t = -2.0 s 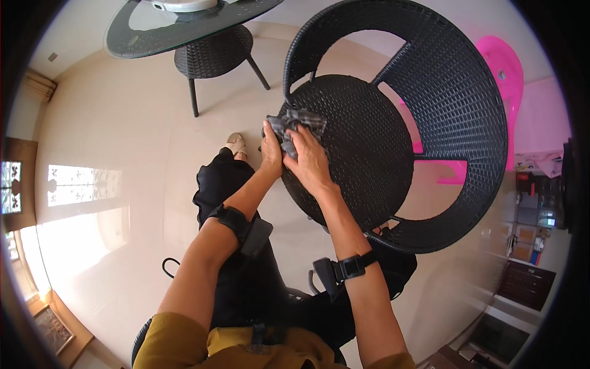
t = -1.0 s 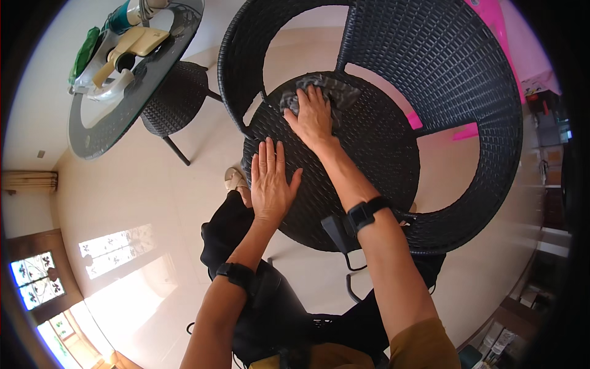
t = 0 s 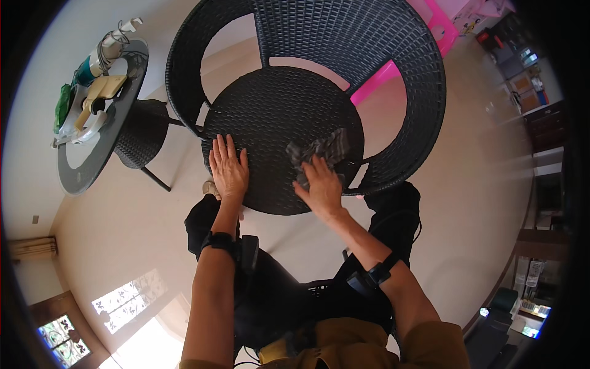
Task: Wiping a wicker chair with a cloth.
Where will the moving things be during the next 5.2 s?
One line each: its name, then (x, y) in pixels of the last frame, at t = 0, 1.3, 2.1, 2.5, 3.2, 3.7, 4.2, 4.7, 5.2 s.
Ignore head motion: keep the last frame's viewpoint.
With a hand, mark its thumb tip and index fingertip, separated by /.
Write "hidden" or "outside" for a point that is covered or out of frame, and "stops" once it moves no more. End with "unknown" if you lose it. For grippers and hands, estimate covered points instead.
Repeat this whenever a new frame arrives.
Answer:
grey cloth: (319, 153) (340, 135) (329, 157) (324, 118) (326, 112) (328, 124) (237, 108) (313, 82) (325, 138)
right hand: (297, 182)/(306, 163) (329, 152)/(344, 138) (332, 169)/(337, 152) (308, 130)/(319, 115) (330, 127)/(335, 117) (312, 140)/(318, 126) (238, 115)/(237, 107) (319, 91)/(322, 81) (317, 154)/(324, 140)

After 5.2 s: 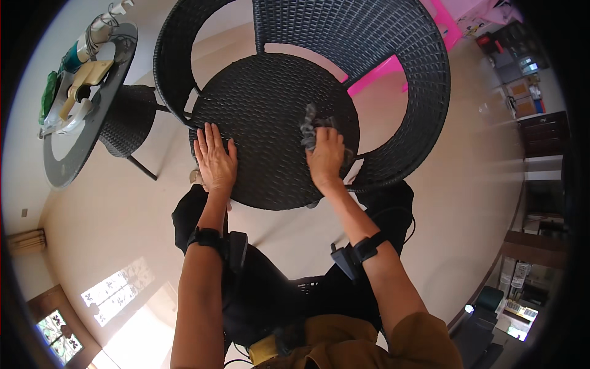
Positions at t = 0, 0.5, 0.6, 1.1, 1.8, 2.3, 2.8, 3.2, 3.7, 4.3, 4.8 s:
grey cloth: (318, 130) (253, 151) (287, 130) (349, 98) (241, 169) (304, 108) (262, 95) (204, 109) (350, 106) (210, 141) (288, 191)
left hand: (231, 138)/(212, 123) (227, 140)/(211, 125) (226, 141)/(210, 125) (230, 140)/(214, 124) (200, 144)/(187, 143) (200, 145)/(190, 143) (202, 147)/(191, 145) (206, 146)/(194, 144) (208, 142)/(198, 141) (195, 145)/(198, 141) (191, 145)/(193, 140)
right hand: (309, 146)/(317, 132) (264, 162)/(266, 149) (296, 139)/(300, 126) (345, 112)/(359, 105) (240, 191)/(238, 179) (317, 118)/(319, 106) (262, 111)/(267, 96) (213, 123)/(210, 111) (347, 120)/(356, 107) (217, 159)/(213, 146) (298, 210)/(290, 195)

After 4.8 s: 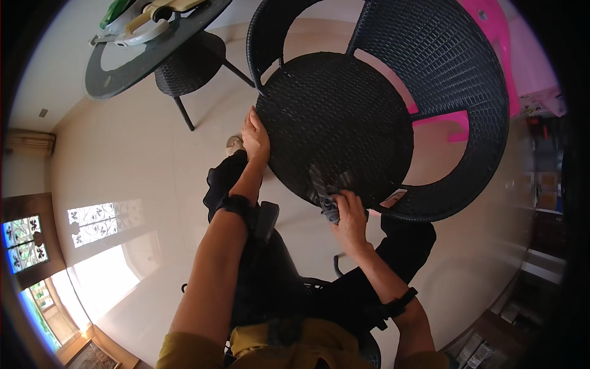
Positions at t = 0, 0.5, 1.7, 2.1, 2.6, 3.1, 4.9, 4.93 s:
grey cloth: (329, 192) (272, 87) (330, 83) (296, 55) (400, 115) (312, 102) (257, 27) (266, 11)
left hand: (250, 111)/(251, 107) (267, 120)/(256, 101) (312, 138)/(304, 105) (307, 139)/(300, 106) (310, 134)/(303, 103) (306, 134)/(301, 105) (314, 132)/(296, 104) (314, 133)/(297, 104)
right hand: (330, 213)/(330, 195) (275, 96)/(278, 87) (318, 94)/(333, 79) (301, 63)/(310, 55) (394, 127)/(406, 117) (308, 124)/(317, 111) (273, 31)/(268, 14) (279, 16)/outside

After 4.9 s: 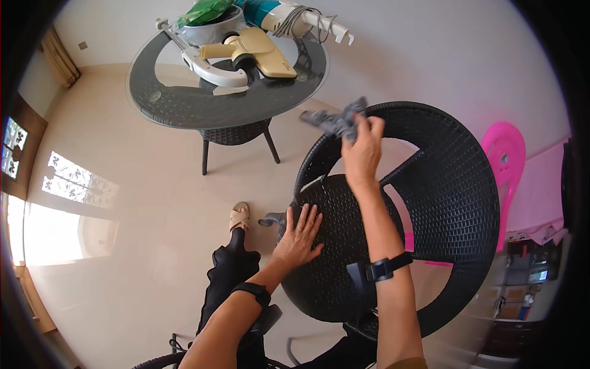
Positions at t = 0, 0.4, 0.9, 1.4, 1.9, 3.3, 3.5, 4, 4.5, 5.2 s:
grey cloth: (339, 121) (345, 129) (324, 154) (446, 143) (481, 238) (401, 314) (384, 319) (468, 251) (380, 319) (461, 292)
right hand: (347, 133)/(355, 115) (340, 142)/(353, 127) (333, 163)/(334, 147) (451, 158)/(460, 142) (476, 249)/(494, 240) (394, 312)/(396, 310) (374, 319)/(375, 316) (470, 252)/(469, 247) (373, 316)/(375, 313) (458, 301)/(473, 294)

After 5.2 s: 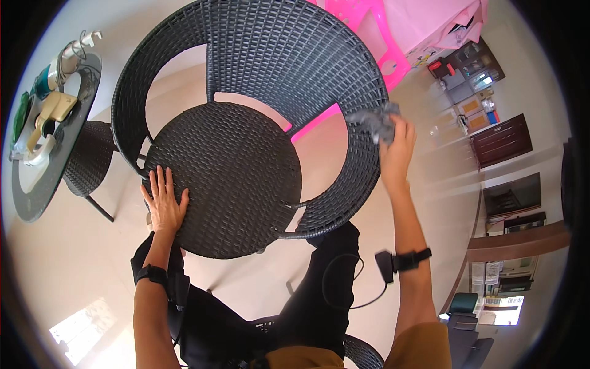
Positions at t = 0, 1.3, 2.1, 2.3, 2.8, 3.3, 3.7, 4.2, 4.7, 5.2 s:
grey cloth: (376, 123) (374, 116) (263, 12) (204, 20) (136, 111) (149, 154) (234, 136) (242, 182) (258, 210) (249, 192)
left hand: (184, 190)/(166, 168) (190, 191)/(171, 171) (197, 197)/(175, 176) (197, 198)/(175, 175) unknown
right hand: (383, 135)/(392, 115) (384, 124)/(395, 106) (248, 12)/outside (189, 27)/(180, 6) (128, 132)/(111, 125) (146, 179)/(134, 176) (243, 143)/(232, 124) (247, 201)/(241, 178) (273, 210)/(264, 196) (250, 208)/(253, 191)

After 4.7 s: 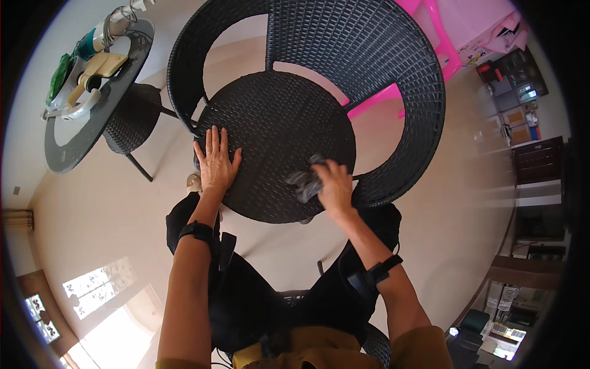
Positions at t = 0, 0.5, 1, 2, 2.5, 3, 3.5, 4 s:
grey cloth: (308, 181) (300, 161) (314, 190) (394, 149) (376, 211) (336, 250) (425, 201) (354, 231)
black wicker chair: (304, 103) (304, 103) (304, 103) (303, 89) (323, 103) (320, 118) (333, 116) (333, 116)
left hand: (238, 149)/(222, 129) (228, 151)/(213, 130) (219, 164)/(211, 146) (221, 187)/(199, 173) (205, 148)/(198, 126) (193, 145)/(178, 144) (246, 185)/(234, 155) (346, 244)/(357, 228)
right hand: (322, 183)/(315, 167) (299, 178)/(305, 161) (312, 199)/(326, 175) (396, 153)/(405, 141) (373, 213)/(391, 204) (333, 255)/(342, 236) (422, 208)/(448, 188) (357, 250)/(385, 220)

